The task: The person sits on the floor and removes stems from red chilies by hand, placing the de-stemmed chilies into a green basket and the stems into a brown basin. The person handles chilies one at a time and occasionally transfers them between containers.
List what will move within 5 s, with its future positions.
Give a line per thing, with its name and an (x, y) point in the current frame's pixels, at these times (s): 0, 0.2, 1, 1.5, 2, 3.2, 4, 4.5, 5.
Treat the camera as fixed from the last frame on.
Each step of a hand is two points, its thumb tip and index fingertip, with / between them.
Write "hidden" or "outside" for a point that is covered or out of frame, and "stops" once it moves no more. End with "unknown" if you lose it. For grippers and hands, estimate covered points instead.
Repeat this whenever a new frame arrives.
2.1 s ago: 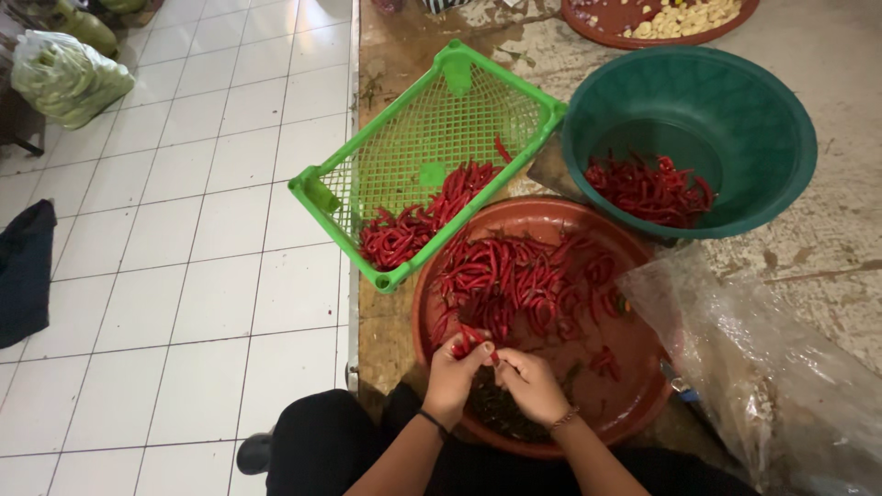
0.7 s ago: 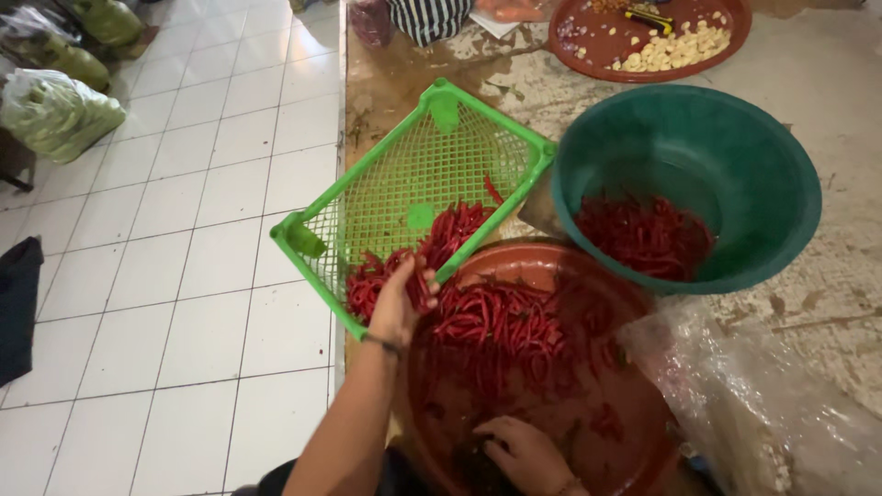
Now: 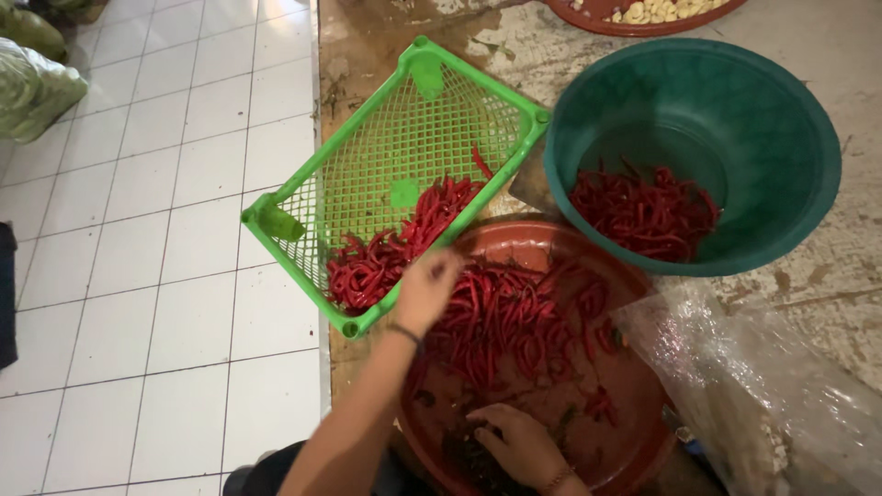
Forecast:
handful of red chilies: hidden hidden (459, 357) (454, 390) (445, 382) (429, 466) (446, 444) (461, 455) (462, 462)
left hand: (455, 264)/(456, 261) (468, 327)/(465, 323) (452, 363)/(457, 354) (463, 393)/(464, 382) (446, 379)/(449, 371) (436, 447)/(440, 443) (467, 444)/(469, 436) (474, 459)/(475, 453) (475, 466)/(477, 459)
right hand: (479, 430)/(471, 421) (479, 431)/(471, 420) (486, 385)/(478, 374) (472, 401)/(469, 396) (476, 406)/(473, 405) (562, 371)/(560, 359) (473, 452)/(476, 442) (486, 444)/(485, 449) (490, 445)/(492, 457)

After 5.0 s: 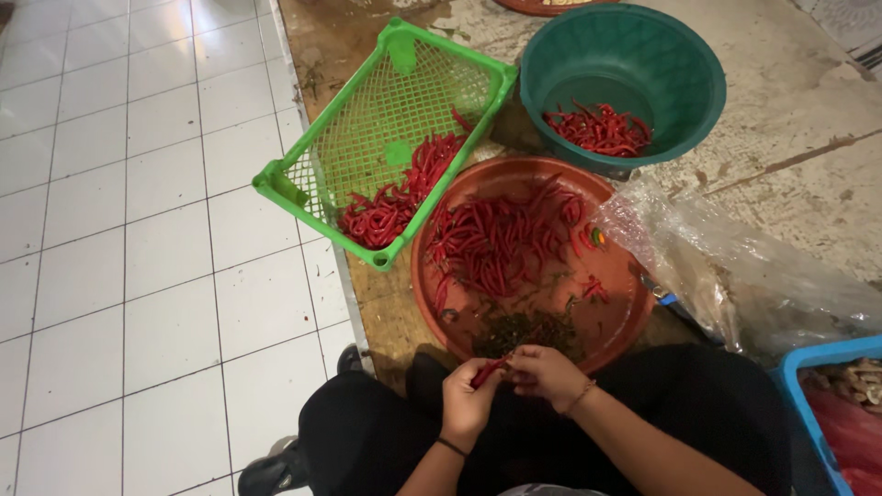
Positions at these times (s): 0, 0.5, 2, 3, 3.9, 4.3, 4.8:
handful of red chilies: (487, 372) (486, 377) (479, 367) (470, 345) (477, 342) (466, 346) (451, 352)
left hand: (498, 371)/(499, 366) (497, 378)/(498, 369) (476, 356)/(482, 349) (478, 346)/(480, 341) (487, 354)/(487, 346) (471, 347)/(477, 341) (446, 345)/(451, 331)
right hand: (507, 353)/(511, 363) (511, 357)/(509, 367) (573, 268)/(564, 268) (497, 342)/(501, 345) (508, 353)/(509, 360) (503, 343)/(497, 349) (518, 318)/(510, 314)

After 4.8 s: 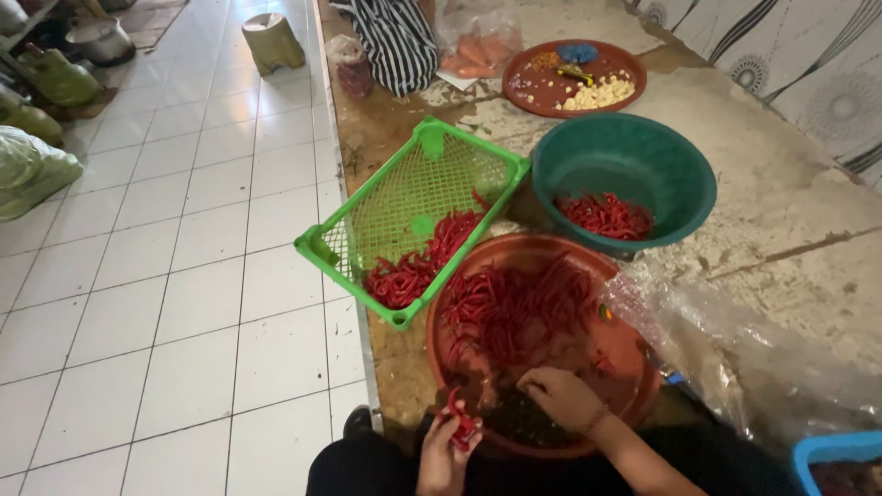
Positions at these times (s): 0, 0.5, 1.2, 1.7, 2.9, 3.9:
handful of red chilies: (459, 419) (420, 370) hidden hidden hidden hidden
handful of red chilies: hidden hidden hidden hidden (501, 353) (506, 380)
left hand: (455, 410)/(460, 396) (416, 365)/(416, 352) (447, 237)/(436, 238) (492, 314)/(491, 308) (498, 367)/(501, 359) (500, 378)/(508, 366)
right hand: (527, 387)/(520, 383) (523, 375)/(518, 372) (518, 395)/(512, 397) (574, 336)/(566, 332) (507, 361)/(499, 363) (512, 372)/(509, 368)

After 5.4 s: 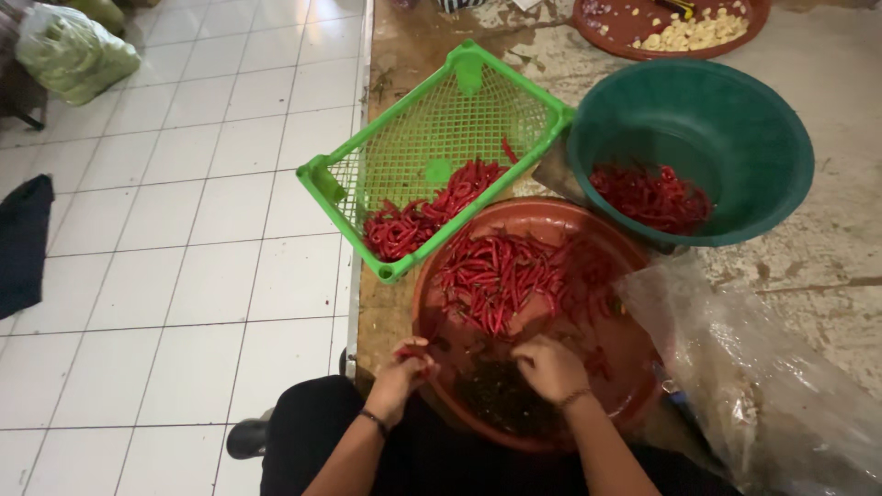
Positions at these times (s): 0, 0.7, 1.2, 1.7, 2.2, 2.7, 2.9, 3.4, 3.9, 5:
handful of red chilies: (412, 354) (430, 366) (448, 390) (450, 397) (466, 431) (449, 419) (450, 433) (437, 396) (446, 375) (419, 196)
left hand: (420, 362)/(424, 347) (438, 358)/(445, 355) (453, 356)/(464, 355) (466, 398)/(462, 388) (469, 440)/(463, 430) (469, 433)/(471, 427) (469, 422)/(473, 421) (436, 368)/(439, 352) (444, 361)/(449, 343) (409, 163)/(414, 169)
right hand: (519, 367)/(513, 355) (506, 336)/(507, 329) (504, 362)/(503, 351) (480, 412)/(483, 391) (482, 431)/(488, 430) (497, 424)/(494, 432) (509, 410)/(503, 414) (513, 369)/(515, 368) (487, 310)/(500, 312) (507, 338)/(510, 345)

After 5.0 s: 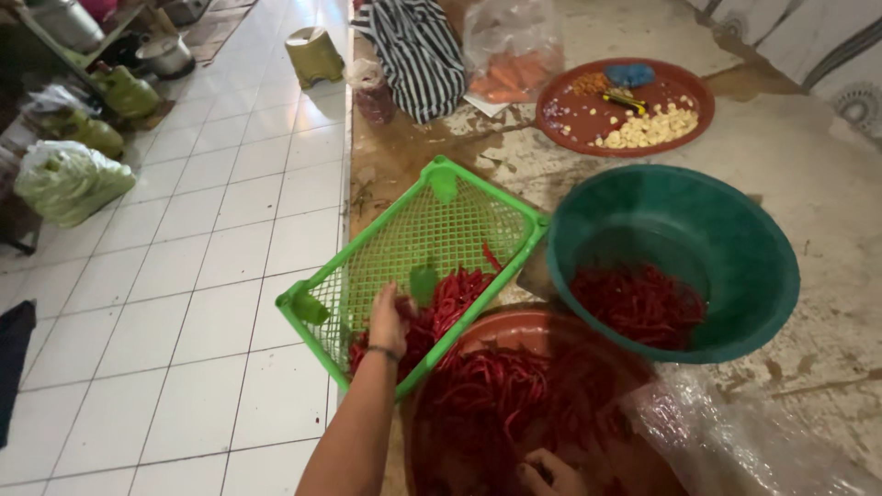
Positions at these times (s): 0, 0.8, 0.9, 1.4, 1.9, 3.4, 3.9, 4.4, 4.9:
handful of red chilies: hidden (472, 452) (468, 461) (462, 495) outside outside outside outside outside
left hand: (392, 277)/(398, 281) (480, 466)/(478, 457) (480, 473)/(478, 468) (451, 470)/(450, 469) outside outside outside outside outside
right hand: (514, 459)/(518, 467) (497, 481)/(498, 471) (493, 494)/(493, 481) outside outside outside outside outside outside

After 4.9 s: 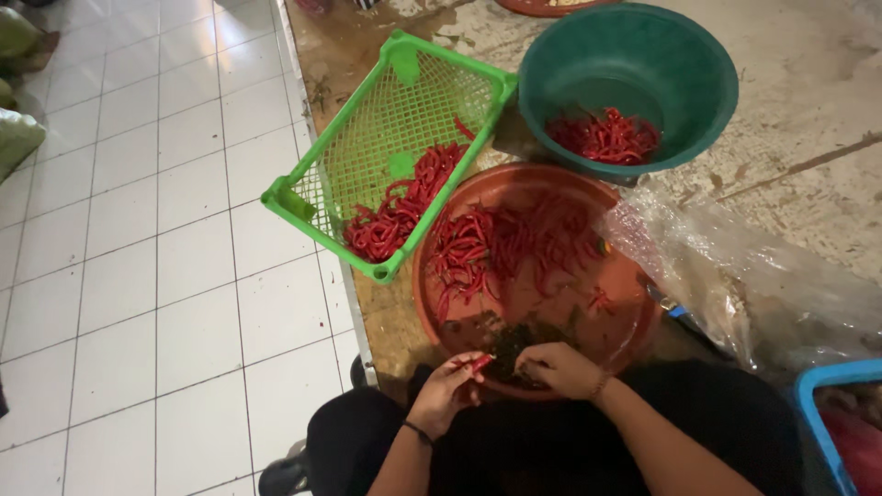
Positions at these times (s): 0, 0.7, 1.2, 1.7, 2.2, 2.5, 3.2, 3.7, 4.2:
handful of red chilies: (475, 365) (461, 355) (462, 362) (464, 370) (467, 380) (466, 378) (469, 380) (443, 367) (393, 220)
left hand: (471, 363)/(480, 353) (465, 351)/(466, 347) (471, 353)/(470, 346) (485, 365)/(480, 361) (484, 377)/(480, 370) (483, 373)/(479, 368) (486, 375)/(486, 374) (445, 354)/(447, 347) (388, 199)/(395, 199)
right hand: (526, 367)/(520, 368) (510, 312)/(516, 312) (480, 378)/(488, 379) (489, 362)/(489, 358) (493, 360)/(491, 365) (520, 343)/(513, 333) (505, 336)/(510, 336) (519, 340)/(517, 337) (508, 319)/(504, 323)

